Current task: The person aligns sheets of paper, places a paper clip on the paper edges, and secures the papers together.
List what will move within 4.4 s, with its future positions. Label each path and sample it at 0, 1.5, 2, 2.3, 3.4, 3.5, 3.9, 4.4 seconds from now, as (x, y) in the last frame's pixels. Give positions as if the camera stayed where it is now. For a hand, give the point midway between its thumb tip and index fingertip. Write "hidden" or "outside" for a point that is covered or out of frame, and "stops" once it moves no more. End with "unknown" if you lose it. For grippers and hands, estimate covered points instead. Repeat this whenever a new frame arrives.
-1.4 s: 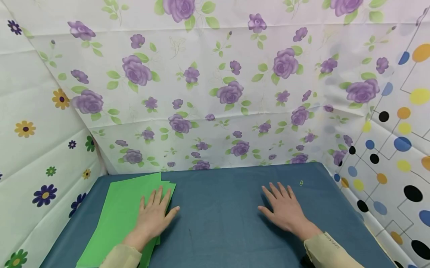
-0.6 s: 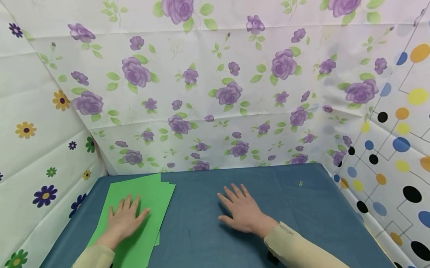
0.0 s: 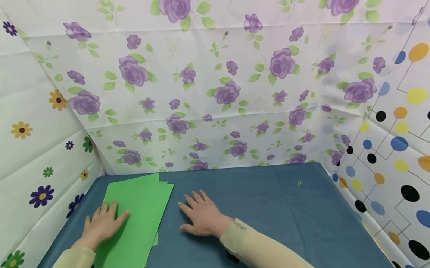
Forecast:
stack of green paper sheets: (131, 217) (132, 220) (132, 219) (133, 219) (137, 219) (138, 219) (140, 219) (142, 219)
right hand: (178, 212) (143, 232) stops

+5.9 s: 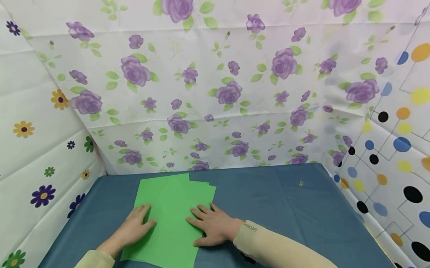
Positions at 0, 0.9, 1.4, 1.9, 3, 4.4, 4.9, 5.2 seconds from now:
stack of green paper sheets: (169, 219) (176, 219) (193, 219) (219, 219) (225, 219) (216, 219) (216, 220) (219, 216)
left hand: (152, 208) (149, 200) (169, 203) (196, 205) (174, 195) (177, 199) (177, 200) (186, 201)

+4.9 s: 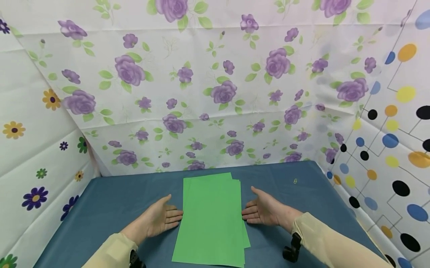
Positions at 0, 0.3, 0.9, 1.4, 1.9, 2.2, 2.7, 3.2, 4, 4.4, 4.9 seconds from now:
stack of green paper sheets: (212, 218) (216, 214) (218, 212) (212, 210) (210, 207) (214, 203) (215, 202) (215, 196) (216, 179) (216, 173) (217, 170)
left hand: (174, 200) (182, 201) (196, 204) (200, 201) (199, 193) (199, 189) (193, 189) (190, 188) (191, 179) (191, 175) (193, 172)
right hand: (245, 195) (242, 195) (232, 197) (230, 199) (229, 200) (228, 197) (233, 192) (236, 189) (238, 176) (238, 171) (239, 170)

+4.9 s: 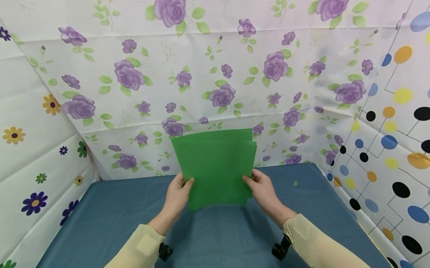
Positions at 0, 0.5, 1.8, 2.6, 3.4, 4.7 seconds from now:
right hand: (239, 173) (239, 173) (235, 179) (234, 181) (236, 180) (238, 157)

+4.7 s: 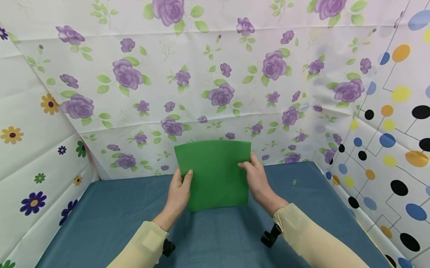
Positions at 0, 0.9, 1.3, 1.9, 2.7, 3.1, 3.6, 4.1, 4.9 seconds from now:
left hand: (190, 167) (191, 168) (193, 170) (193, 171) (193, 173) (194, 174) (193, 174) (194, 175) (196, 176)
right hand: (237, 156) (236, 176) (235, 191) (235, 141) (187, 152) (224, 143) (239, 162) (238, 172) (239, 176)

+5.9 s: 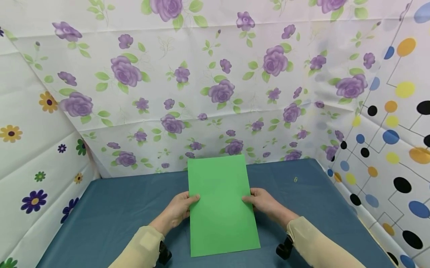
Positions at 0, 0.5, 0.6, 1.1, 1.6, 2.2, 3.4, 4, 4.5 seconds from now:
right hand: (238, 194) (239, 185) (238, 183) (238, 183) (237, 184) (243, 182) (286, 181) (284, 183) (279, 183)

